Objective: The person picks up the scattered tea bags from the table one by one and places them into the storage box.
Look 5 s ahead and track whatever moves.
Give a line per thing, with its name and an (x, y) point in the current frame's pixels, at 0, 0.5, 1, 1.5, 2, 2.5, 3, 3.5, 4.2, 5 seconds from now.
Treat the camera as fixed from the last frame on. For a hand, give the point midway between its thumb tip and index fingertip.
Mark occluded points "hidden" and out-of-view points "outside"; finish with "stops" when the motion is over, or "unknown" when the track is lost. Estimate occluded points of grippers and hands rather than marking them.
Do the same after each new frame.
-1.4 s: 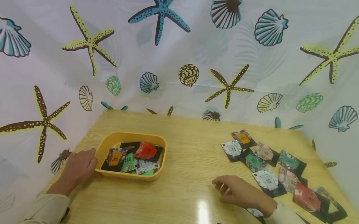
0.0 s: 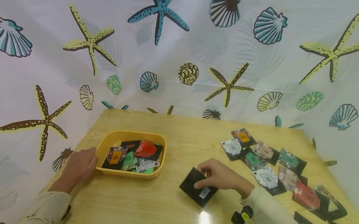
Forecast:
black tea bag with barcode: (199, 187) (154, 153) (143, 161) stops
white and black tea bag: (262, 202) (262, 202) (262, 202) (262, 202) (254, 204) (222, 200) (168, 155) (139, 153) (134, 149) (134, 149)
right hand: (198, 180) (164, 149) (180, 149) (251, 179) (250, 194) (227, 190) (179, 155) (150, 151) (227, 144) (251, 155)

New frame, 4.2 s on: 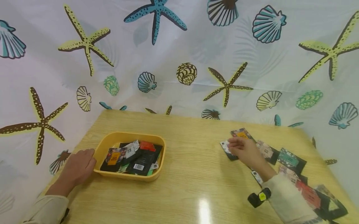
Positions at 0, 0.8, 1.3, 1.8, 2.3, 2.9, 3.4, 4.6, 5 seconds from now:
green and black tea bag: (251, 158) (250, 157) (249, 159) (217, 157) (160, 159) (116, 158) stops
white and black tea bag: (228, 150) (228, 150) (228, 150) (228, 150) (228, 150) (228, 150) (228, 150) (223, 147) (188, 139)
right hand: (227, 144) (250, 155) (247, 152) (221, 150) (170, 154) (143, 154) (194, 139) (227, 146) (196, 141)

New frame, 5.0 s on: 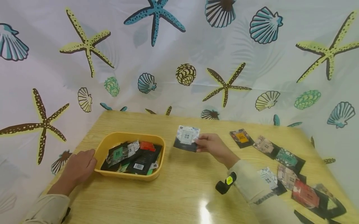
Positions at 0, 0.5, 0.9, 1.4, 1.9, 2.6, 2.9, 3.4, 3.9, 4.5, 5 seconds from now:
white and black tea bag: (187, 138) (138, 152) (121, 161) stops
orange and black tea bag: (242, 138) (242, 138) (242, 138) (241, 138) (241, 138) (225, 146) (194, 141) (154, 150) (149, 152) stops
right hand: (195, 140) (151, 150) (153, 152) (228, 133) (242, 135) (228, 141) (202, 139) (165, 146) (166, 144) unknown

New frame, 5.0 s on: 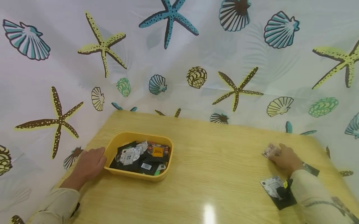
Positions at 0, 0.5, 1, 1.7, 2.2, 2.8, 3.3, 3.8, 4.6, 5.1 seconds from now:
beige and black tea bag: (273, 153) (243, 149) (172, 147) (144, 158) stops
white and black tea bag: (277, 191) (277, 191) (277, 191) (277, 191) (277, 191) (278, 191) (219, 167) (154, 154) (135, 154) (135, 154)
right hand: (272, 148) (245, 143) (184, 142) (189, 145) (244, 169) (272, 182) (223, 159) (168, 152) (239, 150) unknown

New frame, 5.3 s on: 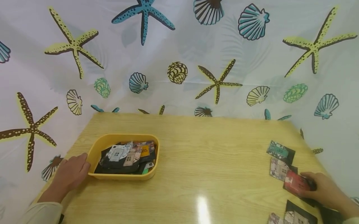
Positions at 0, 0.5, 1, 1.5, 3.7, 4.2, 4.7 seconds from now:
red and black tea bag: (298, 185) (288, 185) (256, 166) (195, 156) (109, 155) stops
pale yellow and black tea bag: (316, 192) (316, 192) (316, 192) (316, 192) (316, 192) (308, 176) (303, 165)
right hand: (294, 179) (287, 175) (261, 158) (204, 148) (292, 167) unknown

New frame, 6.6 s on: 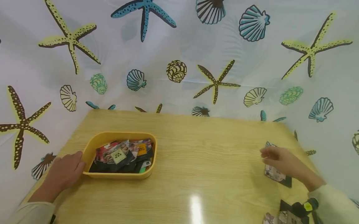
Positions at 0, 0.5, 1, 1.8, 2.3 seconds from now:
pinkish beige and black tea bag: (278, 174) (277, 172) (270, 176) (183, 154) (138, 148)
right hand: (256, 153) (273, 165) (269, 169) (191, 147) (148, 143)

